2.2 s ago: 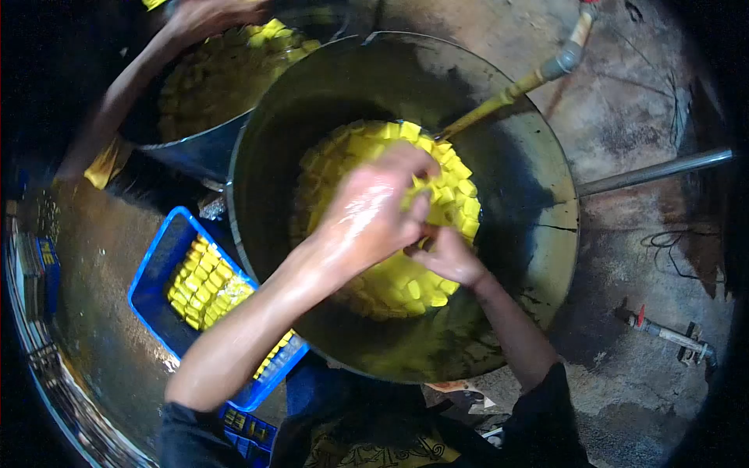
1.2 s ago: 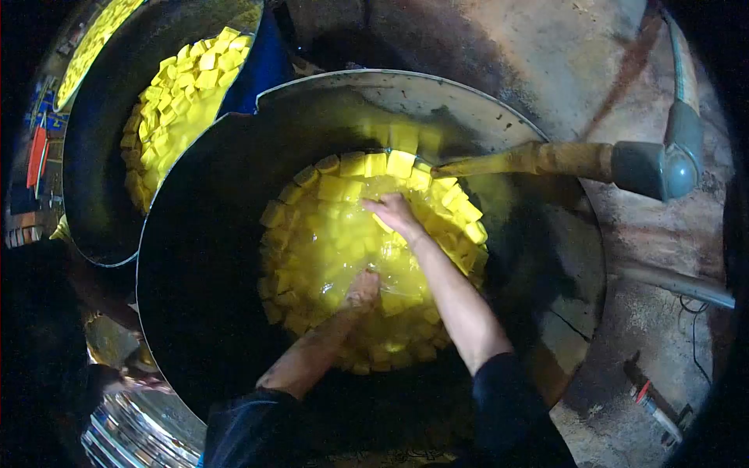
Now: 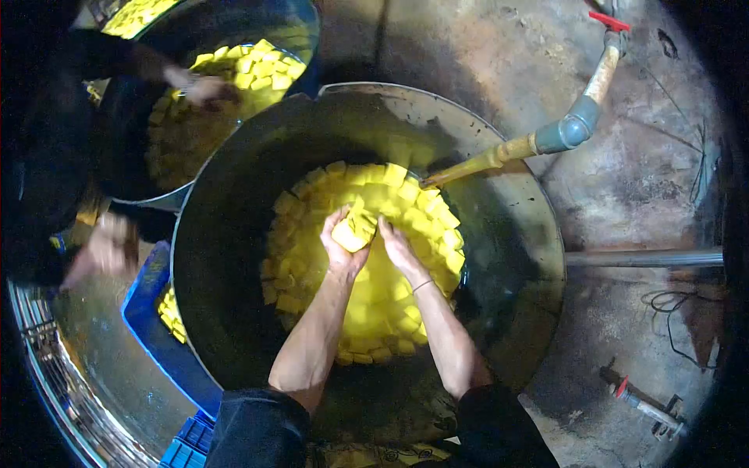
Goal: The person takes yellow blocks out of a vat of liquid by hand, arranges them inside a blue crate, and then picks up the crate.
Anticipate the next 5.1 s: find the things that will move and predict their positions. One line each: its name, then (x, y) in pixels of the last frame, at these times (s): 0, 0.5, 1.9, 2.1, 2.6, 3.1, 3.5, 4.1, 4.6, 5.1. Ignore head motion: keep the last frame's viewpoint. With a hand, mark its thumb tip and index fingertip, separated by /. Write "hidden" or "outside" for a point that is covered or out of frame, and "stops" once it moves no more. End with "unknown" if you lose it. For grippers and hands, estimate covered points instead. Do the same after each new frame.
stack of yellow blocks: (353, 229) (126, 244) (233, 342) hidden hidden hidden hidden hidden hidden hidden
stack of yellow blocks: hidden hidden hidden hidden hidden hidden hidden (363, 242) (362, 233) (132, 246)
left hand: (337, 213)/(351, 203) (94, 240)/(101, 194) (214, 331)/(232, 331) (209, 328)/(216, 329) (350, 292)/(353, 277) (322, 300)/(319, 296) (363, 234)/(356, 227) (351, 231)/(359, 225) (347, 222)/(361, 215) (100, 243)/(109, 191)
right hand: (380, 221)/(379, 222) (347, 279)/(345, 269) (218, 345)/(226, 324) (192, 365)/(192, 346) (370, 319)/(375, 308) (379, 314)/(379, 311) (385, 224)/(391, 219) (369, 247)/(371, 241) (380, 231)/(380, 228) (339, 313)/(339, 299)

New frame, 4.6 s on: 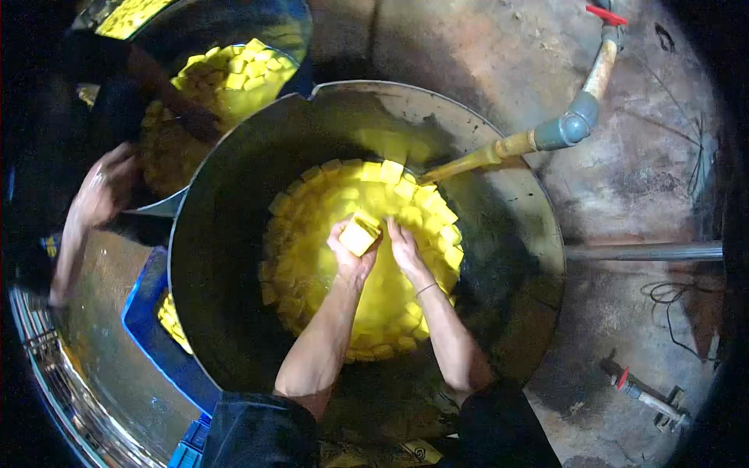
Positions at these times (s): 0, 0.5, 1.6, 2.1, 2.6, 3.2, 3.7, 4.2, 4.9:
stack of yellow blocks: (359, 233) (129, 262) (209, 368) hidden hidden hidden hidden hidden hidden
stack of yellow blocks: hidden hidden hidden hidden hidden hidden hidden (362, 243) (279, 160)
left hand: (344, 222)/(358, 215) (96, 261)/(102, 207) (228, 376)/(213, 371) (221, 372)/(202, 364) (348, 306)/(354, 291) (348, 298)/(351, 293) (366, 274)/(362, 267) (352, 228)/(359, 226) (243, 145)/(259, 118)
right hand: (377, 230)/(377, 226) (339, 314)/(339, 299) (193, 369)/(201, 350) (180, 379)/(179, 370) (381, 312)/(388, 306) (388, 285)/(385, 276) (384, 223)/(385, 215) (364, 244)/(371, 237) (350, 309)/(356, 295)

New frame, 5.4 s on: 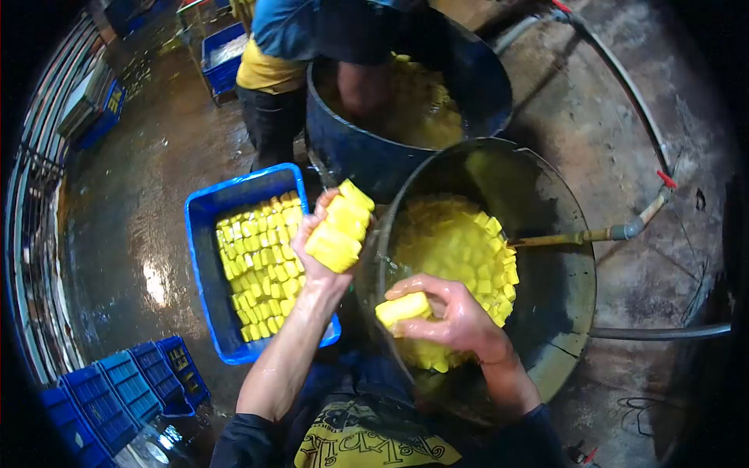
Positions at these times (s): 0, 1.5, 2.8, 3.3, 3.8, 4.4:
stack of yellow blocks: hidden hidden hidden (448, 264) (481, 259) (533, 160)
left hand: (316, 215)/(336, 191) (262, 277)/(247, 265) (412, 283)/(413, 280) (447, 256)/(449, 254) (471, 250)/(480, 254) (525, 134)/(538, 133)
right hand: (396, 330)/(393, 301) (267, 284)/(274, 262) (473, 254)/(473, 257) (481, 270)/(477, 260) (489, 247)/(494, 248) (439, 294)/(451, 285)

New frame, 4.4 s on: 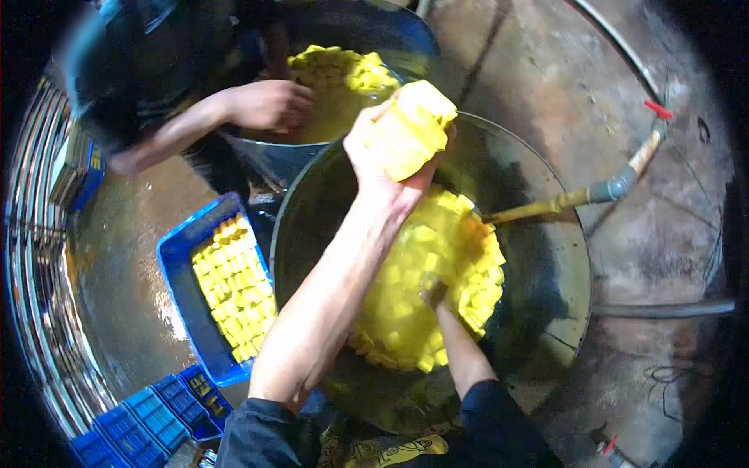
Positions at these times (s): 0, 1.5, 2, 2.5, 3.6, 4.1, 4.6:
stack of yellow blocks: (412, 130) (258, 331) hidden hidden hidden hidden hidden
stack of yellow blocks: hidden hidden hidden hidden (429, 257) (438, 223) (246, 182)
left hand: (385, 100)/(410, 90) (248, 307)/(255, 309) (409, 304)/(404, 295) (381, 324)/(376, 318) (422, 242)/(431, 246) (430, 207)/(443, 200) (208, 169)/(240, 123)
right hand: (418, 289)/(432, 276) (243, 340)/(258, 320) (433, 320)/(441, 312) (438, 318)/(436, 310) (434, 257)/(439, 257) (428, 280)/(439, 272) (368, 311)/(366, 294)

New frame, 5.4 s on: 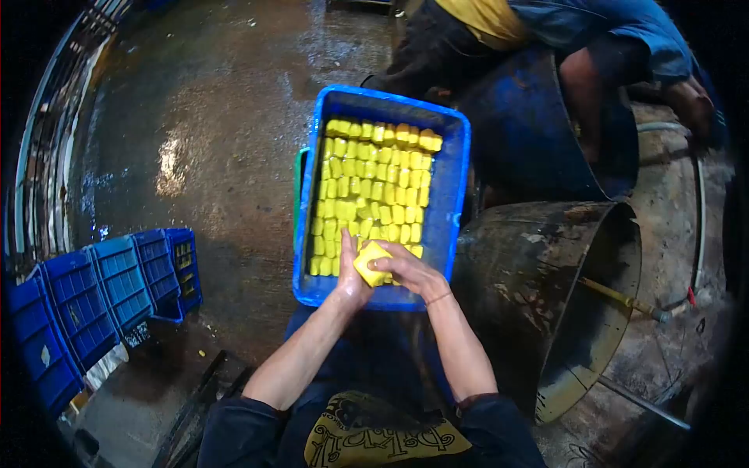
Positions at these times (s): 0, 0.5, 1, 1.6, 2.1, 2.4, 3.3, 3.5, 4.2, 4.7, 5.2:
stack of yellow blocks: (372, 263) (351, 269) hidden hidden hidden hidden hidden hidden hidden hidden hidden
stack of yellow blocks: hidden hidden hidden hidden hidden (548, 259) (577, 277) (630, 265) (541, 259) (424, 245) (399, 259)
left hand: (341, 231)/(364, 236) (339, 244)/(327, 253) (618, 307)/(621, 297) (485, 299)/(485, 295) (514, 261)/(519, 260) (548, 267)/(552, 260) (580, 265)/(582, 266) (634, 253)/(636, 253) (540, 245)/(546, 235) (402, 214)/(428, 220) (401, 231)/(392, 248)
right hand: (373, 266)/(366, 250) (356, 255)/(354, 265) (583, 326)/(581, 321) (501, 316)/(500, 315) (528, 275)/(527, 279) (544, 281)/(544, 276) (550, 290)/(545, 290) (504, 301)/(509, 297) (564, 344)/(581, 315) (423, 243)/(417, 235) (411, 253)/(419, 245)

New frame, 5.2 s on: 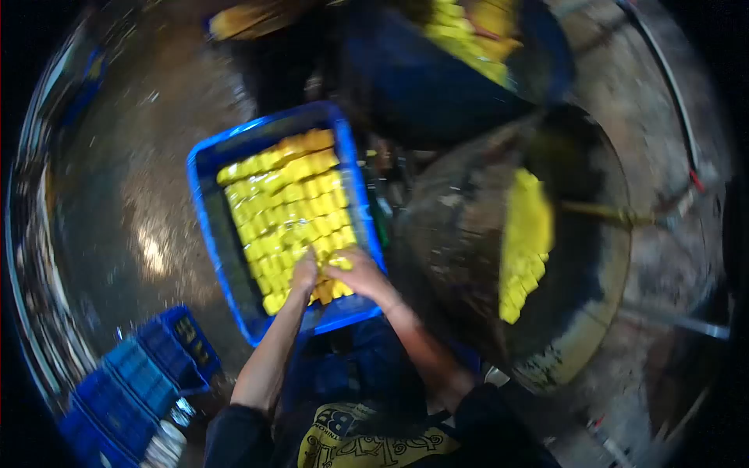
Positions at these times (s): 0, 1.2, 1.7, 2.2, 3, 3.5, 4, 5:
stack of yellow blocks: hidden hidden hidden (512, 220) (629, 150) (427, 243) (278, 282) hidden
left hand: (318, 247)/(324, 263) (487, 249)/(485, 241) (490, 239)/(485, 232) (504, 205)/(510, 208) (629, 122)/(635, 123) (402, 226)/(429, 204) (239, 274)/(272, 262) (575, 242)/(581, 232)
right hand: (327, 269)/(338, 255) (518, 252)/(516, 244) (508, 216)/(509, 220) (520, 227)/(523, 223) (490, 250)/(494, 241) (468, 357)/(479, 318) (263, 281)/(266, 278) (533, 271)/(532, 264)

